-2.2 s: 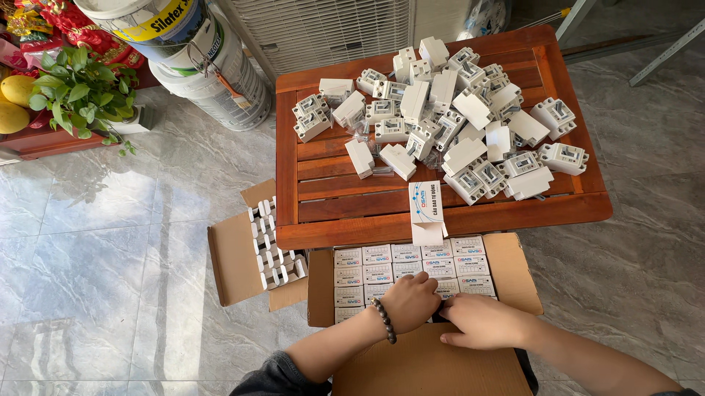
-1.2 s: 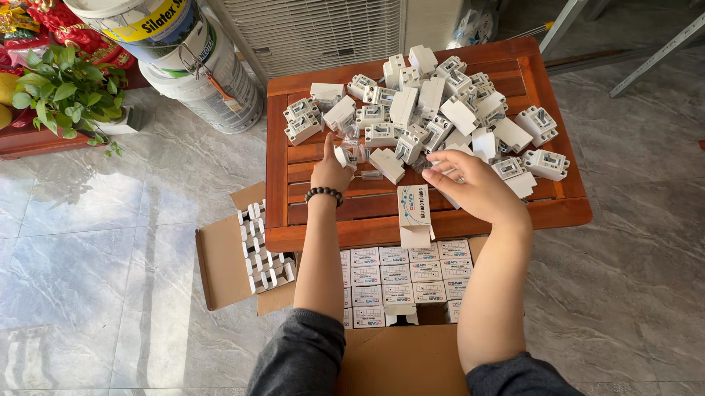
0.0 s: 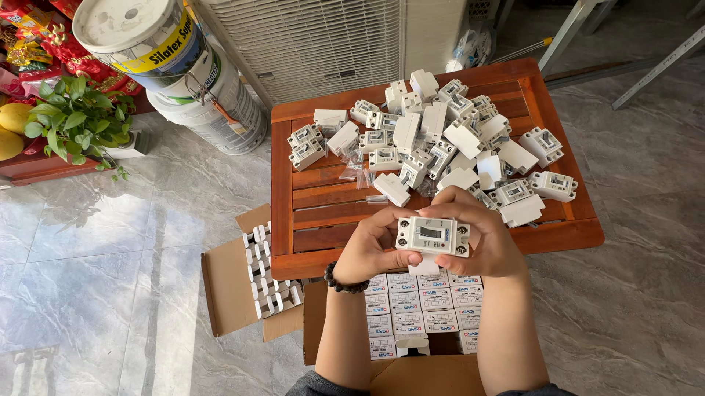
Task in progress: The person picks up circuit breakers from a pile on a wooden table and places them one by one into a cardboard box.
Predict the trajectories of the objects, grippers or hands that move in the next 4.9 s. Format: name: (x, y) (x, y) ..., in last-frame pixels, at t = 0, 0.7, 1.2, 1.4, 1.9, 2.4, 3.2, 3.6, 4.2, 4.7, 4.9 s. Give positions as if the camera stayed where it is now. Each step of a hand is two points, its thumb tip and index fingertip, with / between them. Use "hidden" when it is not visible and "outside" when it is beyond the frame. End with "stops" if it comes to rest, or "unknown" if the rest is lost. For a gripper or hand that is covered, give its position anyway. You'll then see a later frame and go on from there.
white circuit breaker: (433, 235) (439, 232) (443, 232) (440, 231) (433, 232) (455, 228) (423, 223) (414, 224) stops
left hand: (419, 261)/(420, 221) (433, 252)/(434, 216) (437, 252)/(437, 213) (439, 251)/(432, 205) (433, 225)/(428, 210) (440, 252)/(432, 205) (418, 239)/(405, 204) (419, 243)/(403, 204) (406, 235)/(388, 194) (405, 235)/(386, 201) (410, 235)/(395, 201)
right hand: (434, 260)/(427, 217) (434, 220)/(441, 238) (452, 220)/(456, 235) (473, 205)/(452, 224) (453, 191)/(454, 223) (498, 172)/(493, 210) (426, 238)/(431, 201) (421, 238)/(422, 205) (424, 236)/(433, 198) (421, 235)/(431, 197) (414, 234)/(418, 202)

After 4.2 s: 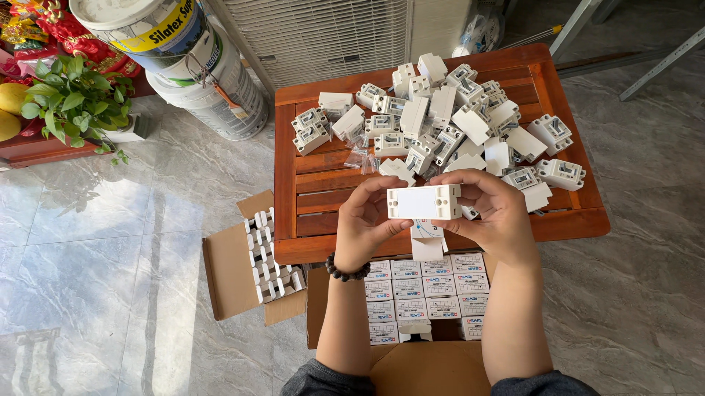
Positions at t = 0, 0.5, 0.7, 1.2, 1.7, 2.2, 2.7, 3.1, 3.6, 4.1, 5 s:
white circuit breaker: (424, 202) (427, 205) (423, 206) (420, 214) (429, 207) (413, 198) (407, 197) (397, 184) (407, 174) (402, 174) (416, 176)
small white printed product box: (427, 227) (427, 227) (427, 227) (427, 227) (427, 227) (427, 225) (425, 231) (414, 209) (424, 194) (399, 213) (410, 209)
left hand: (414, 222)/(396, 181) (413, 222)/(395, 188) (419, 222)/(404, 188) (433, 236)/(415, 193) (414, 233)/(401, 193) (402, 224)/(385, 189) (395, 223)/(377, 188) (382, 211)/(372, 183) (394, 196)/(388, 176) (389, 188)/(386, 175) (401, 189)/(403, 175)
right hand: (433, 224)/(443, 185) (430, 223)/(441, 184) (423, 222)/(428, 189) (421, 230)/(424, 192) (435, 228)/(442, 188) (423, 224)/(428, 193) (421, 252)/(412, 221) (405, 192)/(416, 169) (422, 175)/(424, 165) (388, 223)/(401, 202) (407, 194)/(414, 181)

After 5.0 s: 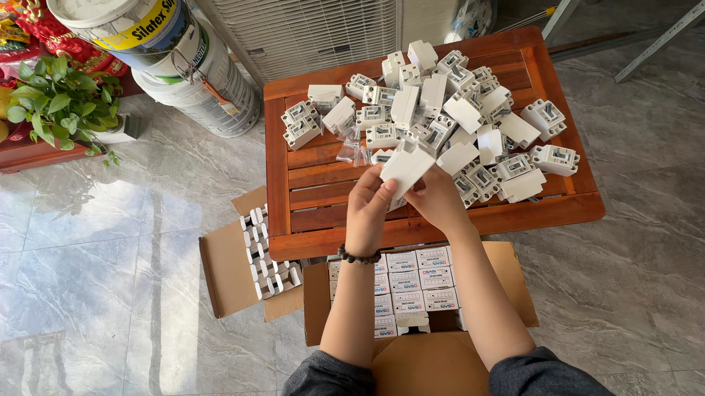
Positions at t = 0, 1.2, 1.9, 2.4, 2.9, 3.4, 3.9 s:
white circuit breaker: (407, 166) (361, 180) (370, 188) (367, 189) (368, 192) (380, 197) (383, 197)
small white printed product box: (399, 200) (377, 194) (384, 193) (384, 191) (385, 194) (393, 197) (393, 191)
left hand: (392, 180)/(394, 165) (365, 191)/(349, 169) (372, 200)/(365, 176) (376, 198)/(366, 176) (376, 201)/(369, 180) (383, 194)/(381, 184) (381, 193)/(376, 172)
right hand: (399, 185)/(406, 171) (393, 190)/(377, 164) (396, 189)/(384, 173) (384, 186)/(382, 172) (389, 186)/(383, 173) (402, 191)/(398, 180) (405, 190)/(401, 179)

